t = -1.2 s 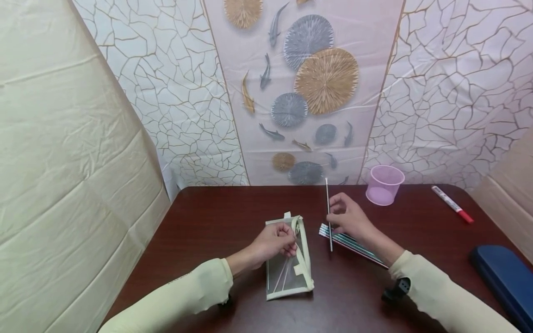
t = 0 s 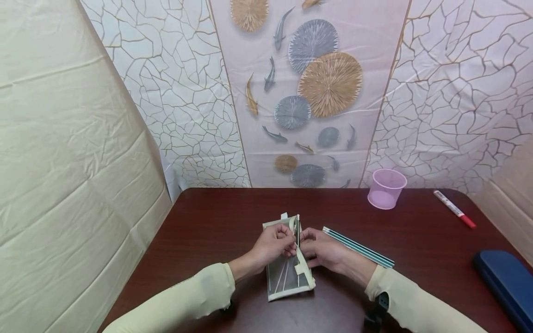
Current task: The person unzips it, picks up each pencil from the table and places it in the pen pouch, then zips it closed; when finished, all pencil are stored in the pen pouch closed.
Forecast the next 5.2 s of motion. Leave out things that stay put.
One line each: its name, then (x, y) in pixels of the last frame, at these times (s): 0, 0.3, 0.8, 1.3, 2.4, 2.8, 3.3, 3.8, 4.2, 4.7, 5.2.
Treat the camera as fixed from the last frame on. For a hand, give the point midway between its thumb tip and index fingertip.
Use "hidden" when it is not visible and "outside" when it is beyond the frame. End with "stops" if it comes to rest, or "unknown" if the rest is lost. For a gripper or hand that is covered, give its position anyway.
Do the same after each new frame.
right hand: (303, 243) (302, 244) (302, 245) (303, 244) (300, 249) (309, 237) (339, 231) (356, 235) (356, 237) stops

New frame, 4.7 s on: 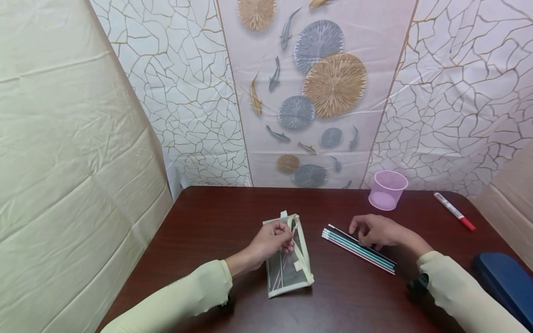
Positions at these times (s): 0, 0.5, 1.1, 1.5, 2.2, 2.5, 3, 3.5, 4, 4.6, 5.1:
dark green pencil: (363, 244) (365, 242) (354, 229) (332, 226) (300, 247) (300, 251) (299, 253) hidden hidden hidden hidden
right hand: (359, 238) (358, 239) (348, 221) (333, 212) (305, 235) (305, 236) (303, 239) (300, 244) (328, 228) (357, 238) (358, 241)

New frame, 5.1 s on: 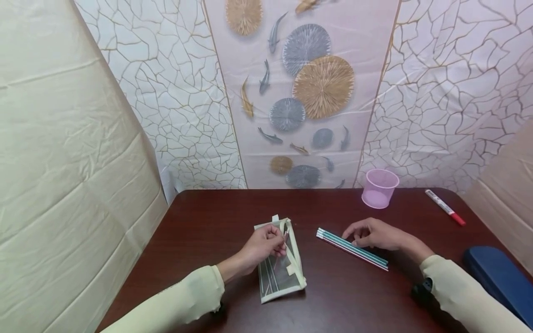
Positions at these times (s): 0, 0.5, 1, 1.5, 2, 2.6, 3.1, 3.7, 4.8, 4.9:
mesh pen pouch with cream trim: (280, 261) (281, 260) (280, 260) (281, 260) (284, 257) (287, 255) (286, 252) (286, 255) stops
teal striped pencil: (354, 245) (358, 241) (359, 240) (359, 233) (330, 224) (305, 230) (297, 245) (297, 248) (293, 261) hidden
right hand: (352, 240) (353, 237) (353, 236) (354, 230) (331, 217) (311, 225) (302, 234) (301, 234) (301, 236) (305, 233)

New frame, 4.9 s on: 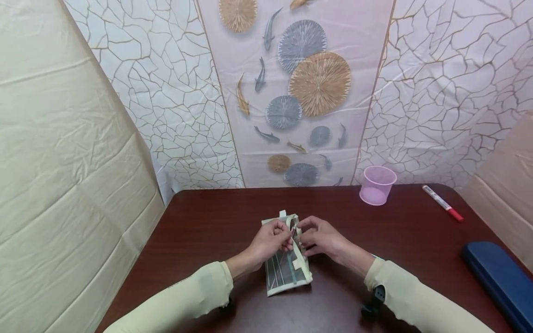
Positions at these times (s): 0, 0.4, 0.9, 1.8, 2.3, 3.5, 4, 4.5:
teal striped pencil: (352, 245) (352, 245) (352, 245) (354, 243) (354, 242) (325, 222) (303, 234) (295, 250)
right hand: (303, 231) (322, 223) (347, 233) (350, 238) (350, 239) (326, 215) (307, 228) (299, 240)

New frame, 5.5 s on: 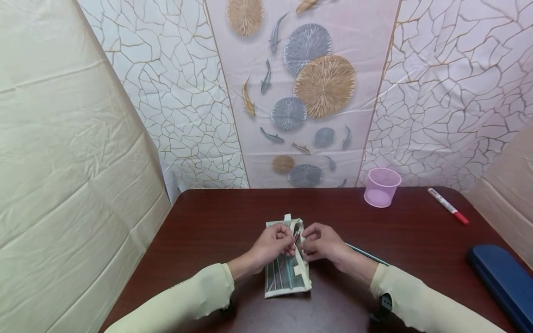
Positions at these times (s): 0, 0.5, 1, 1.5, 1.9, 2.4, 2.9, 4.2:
teal striped pencil: (356, 248) (356, 248) (356, 248) (356, 248) (357, 247) (363, 248) (364, 244) (361, 237)
right hand: (307, 241) (333, 227) (350, 232) (352, 238) (353, 239) (355, 240) (355, 236) (352, 229)

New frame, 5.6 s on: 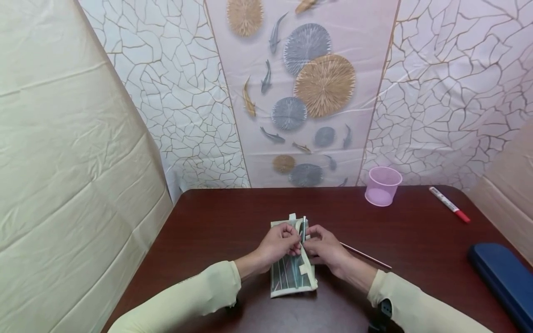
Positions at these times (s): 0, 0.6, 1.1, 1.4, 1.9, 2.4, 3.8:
pink striped pencil: (356, 252) (356, 252) (356, 252) (356, 252) (356, 252) (356, 252) (329, 230)
right hand: (307, 239) (308, 241) (304, 242) (316, 237) (342, 236) (345, 239) (329, 214)

